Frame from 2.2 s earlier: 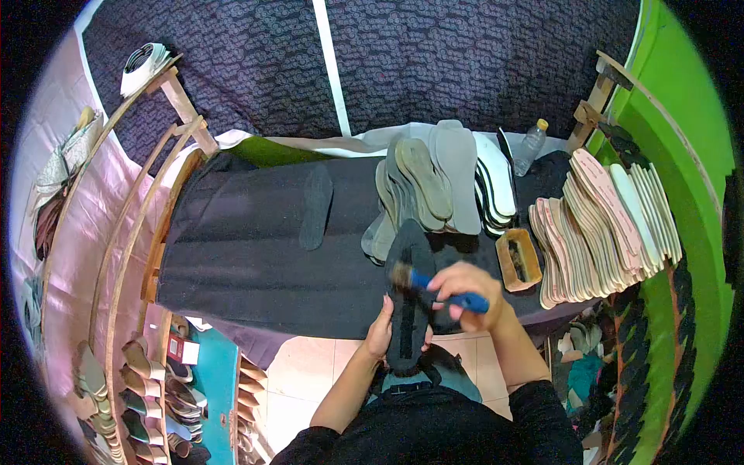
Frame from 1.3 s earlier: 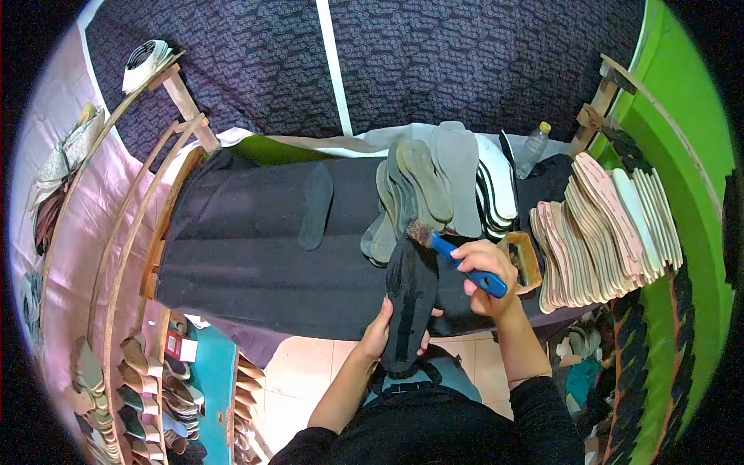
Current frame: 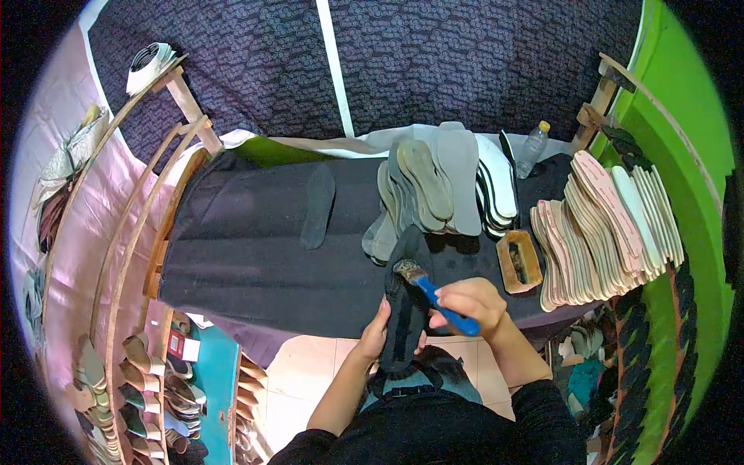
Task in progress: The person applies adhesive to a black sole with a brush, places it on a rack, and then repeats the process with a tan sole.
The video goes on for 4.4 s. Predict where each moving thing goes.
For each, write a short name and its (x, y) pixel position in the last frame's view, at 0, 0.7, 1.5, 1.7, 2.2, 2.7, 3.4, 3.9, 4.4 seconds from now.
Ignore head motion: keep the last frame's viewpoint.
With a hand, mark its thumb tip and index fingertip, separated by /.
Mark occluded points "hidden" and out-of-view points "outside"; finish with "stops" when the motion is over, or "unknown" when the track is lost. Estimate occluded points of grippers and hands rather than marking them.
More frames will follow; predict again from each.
black sole: (406, 301) (402, 301) (404, 302) (403, 301) (401, 303) (397, 301) (396, 297) (393, 295) (387, 296)
blue-handled brush: (437, 298) (446, 273) (415, 318) (429, 281) (438, 269) (423, 309) (453, 288) (442, 272) (441, 292)
left hand: (380, 297)/(427, 314) (378, 299)/(420, 309) (368, 297)/(408, 301) (379, 299)/(417, 306) (377, 299)/(423, 316) (369, 298)/(416, 313) (378, 298)/(412, 300) (370, 297)/(410, 298) (364, 297)/(402, 294)
right hand: (427, 320)/(443, 300) (433, 293)/(451, 277) (413, 347)/(415, 336) (421, 310)/(429, 292) (430, 295)/(443, 279) (424, 338)/(426, 322) (448, 308)/(457, 288) (440, 295)/(446, 273) (436, 309)/(442, 287)

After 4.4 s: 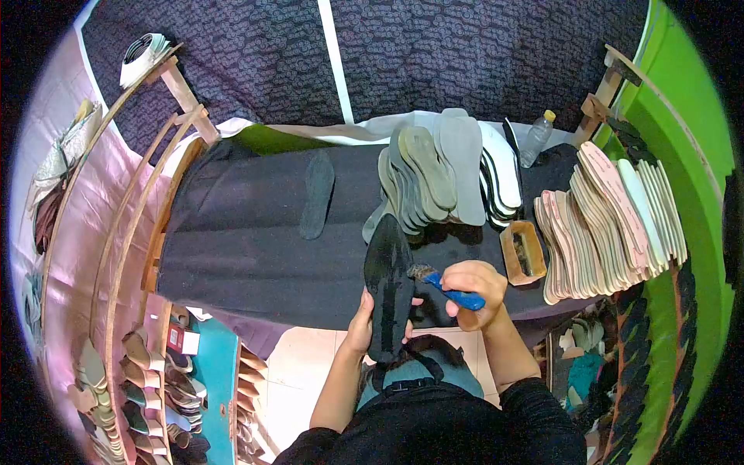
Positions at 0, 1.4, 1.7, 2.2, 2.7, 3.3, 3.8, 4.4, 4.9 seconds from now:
black sole: (388, 288) (374, 274) (374, 271) (373, 274) (367, 269) (352, 264) (362, 266) (375, 271) (373, 279)
blue-handled brush: (446, 287) (403, 313) (397, 324) (401, 305) (398, 336) (411, 326) (421, 303) (420, 328) (425, 310)
left hand: (365, 290)/(403, 286) (339, 278)/(378, 269) (351, 276)/(379, 262) (345, 281)/(379, 272) (343, 274)/(377, 261) (330, 268)/(371, 256) (339, 273)/(362, 251) (351, 277)/(363, 253) (353, 290)/(370, 266)
right hand: (442, 305)/(447, 282) (406, 339)/(404, 319) (405, 355)/(398, 338) (409, 332)/(405, 316) (405, 361)/(398, 346) (418, 358)/(411, 342) (426, 328)/(421, 311) (423, 349)/(419, 333) (426, 332)/(427, 316)

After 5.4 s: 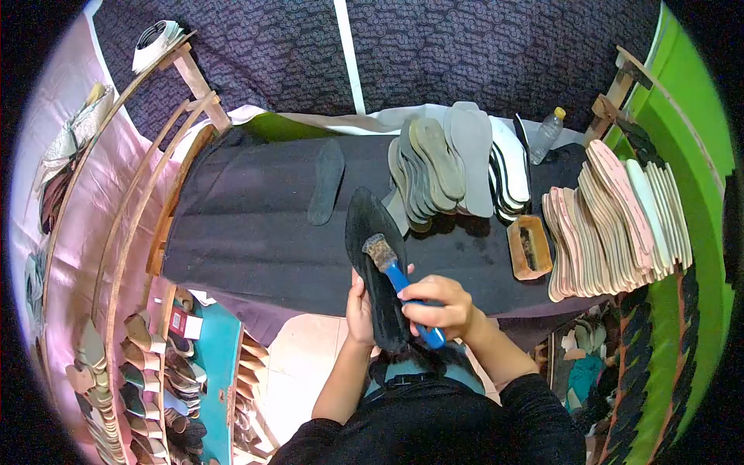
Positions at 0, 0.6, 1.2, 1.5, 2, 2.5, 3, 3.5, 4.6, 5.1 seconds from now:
black sole: (378, 267) (361, 259) (346, 257) (348, 259) (337, 262) (347, 269) (346, 260) (351, 259) (572, 297) (649, 439)
blue-handled brush: (403, 289) (397, 328) (409, 342) (418, 325) (417, 322) (416, 347) (437, 332) (477, 301) hidden hidden
left hand: (353, 276)/(374, 251) (341, 268)/(366, 247) (328, 266)/(349, 243) (329, 267)/(341, 243) (318, 272)/(339, 245) (325, 274)/(348, 248) (322, 266)/(352, 242) (329, 267)/(359, 242) (557, 301)/(580, 287) (649, 443)/(656, 436)
right hand: (406, 324)/(407, 312) (414, 351)/(397, 346) (415, 366)/(410, 353) (423, 351)/(415, 336) (419, 346)/(418, 327) (419, 365)/(414, 353) (438, 347)/(436, 331) (481, 313)/(484, 301) (569, 379)/(605, 365) outside

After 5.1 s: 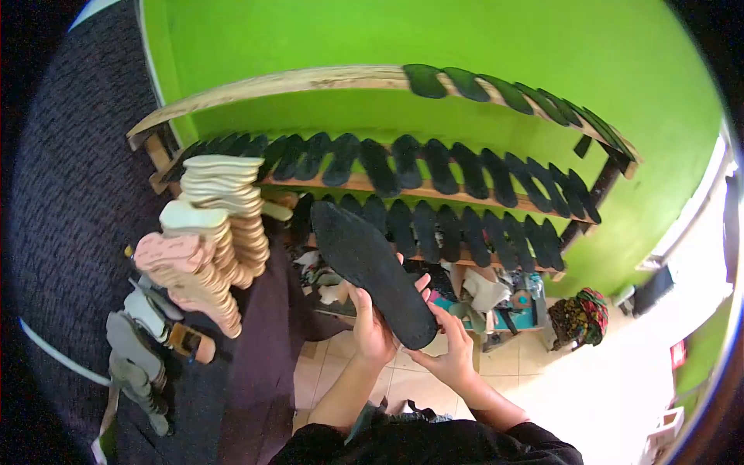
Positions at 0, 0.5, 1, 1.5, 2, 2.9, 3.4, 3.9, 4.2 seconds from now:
black sole: (373, 272) (394, 168) (376, 79) (388, 80) (389, 78) hidden hidden hidden hidden
left hand: (358, 287)/(377, 257) (377, 172)/(360, 152) (362, 68)/(361, 65) (373, 66)/(358, 58) (371, 55)/(358, 45) (199, 420)/(197, 416) (148, 453)/(143, 457) (140, 435)/(136, 446) (129, 440)/(128, 443)
right hand: (409, 350)/(433, 304) (409, 260)/(447, 207) (368, 120)/(407, 102) (378, 90)/(404, 82) (382, 103)/(398, 103) (187, 383)/(187, 378) (160, 407)/(159, 403) (171, 369)/(155, 339) (189, 378)/(164, 350)

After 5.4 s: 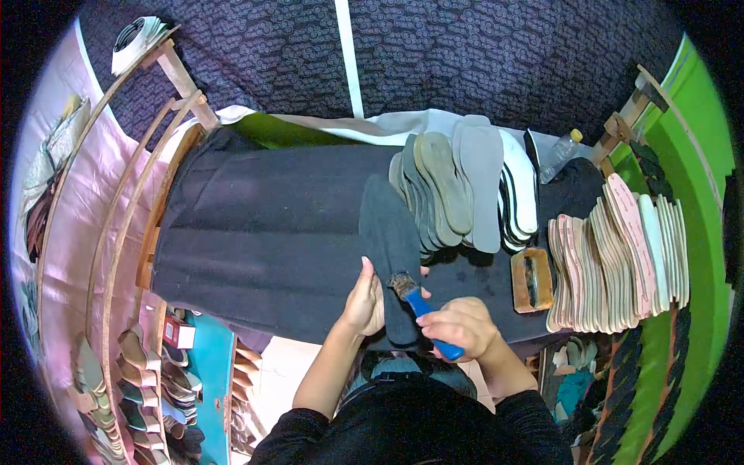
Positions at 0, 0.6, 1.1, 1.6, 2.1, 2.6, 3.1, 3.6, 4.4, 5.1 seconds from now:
blue-handled brush: (425, 315) (422, 318) (426, 301) (430, 306) (458, 256) (449, 252) (440, 246) (442, 245) (419, 314) (404, 309)
dark gray sole: (393, 258) (399, 269) (406, 274) (410, 282) (411, 288) (406, 285) (402, 291) (403, 293) (385, 282) (382, 279)
left hand: (363, 255)/(414, 258) (372, 265)/(415, 265) (374, 269)/(413, 270) (380, 279)/(413, 281) (385, 287)/(430, 296) (375, 284)/(422, 291) (371, 285)/(426, 297) (370, 287)/(425, 303) (346, 281)/(390, 279) (348, 274)/(394, 265)
right hand: (426, 340)/(425, 328) (424, 339)/(421, 330) (428, 331)/(427, 319) (437, 333)/(429, 323) (469, 289)/(470, 272) (463, 286)/(463, 271) (458, 292)/(458, 271) (459, 285)/(461, 262) (428, 347)/(421, 335) (415, 340)/(409, 333)

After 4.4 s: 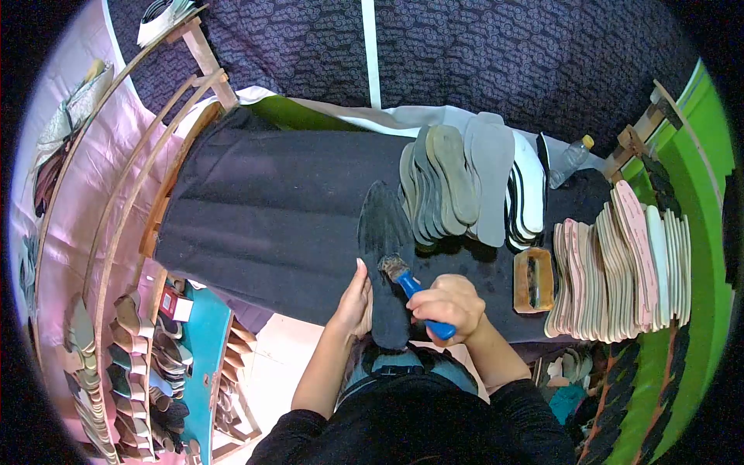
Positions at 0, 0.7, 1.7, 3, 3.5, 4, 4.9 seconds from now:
blue-handled brush: (416, 296) (404, 290) (418, 301) (417, 305) (430, 257) (412, 288) (390, 297)
dark gray sole: (386, 264) (382, 257) (372, 254) (375, 255) (374, 261) (365, 252) (340, 248)
left hand: (347, 258)/(391, 262) (349, 250)/(396, 245) (342, 247)/(387, 241) (345, 250)/(393, 253) (344, 255)/(396, 262) (334, 248)/(385, 247) (310, 248)/(357, 231)
right hand: (421, 326)/(415, 312) (409, 317)/(403, 308) (424, 322)/(422, 314) (425, 325)/(417, 317) (439, 282)/(434, 270) (422, 310)/(412, 302) (403, 330)/(390, 314)

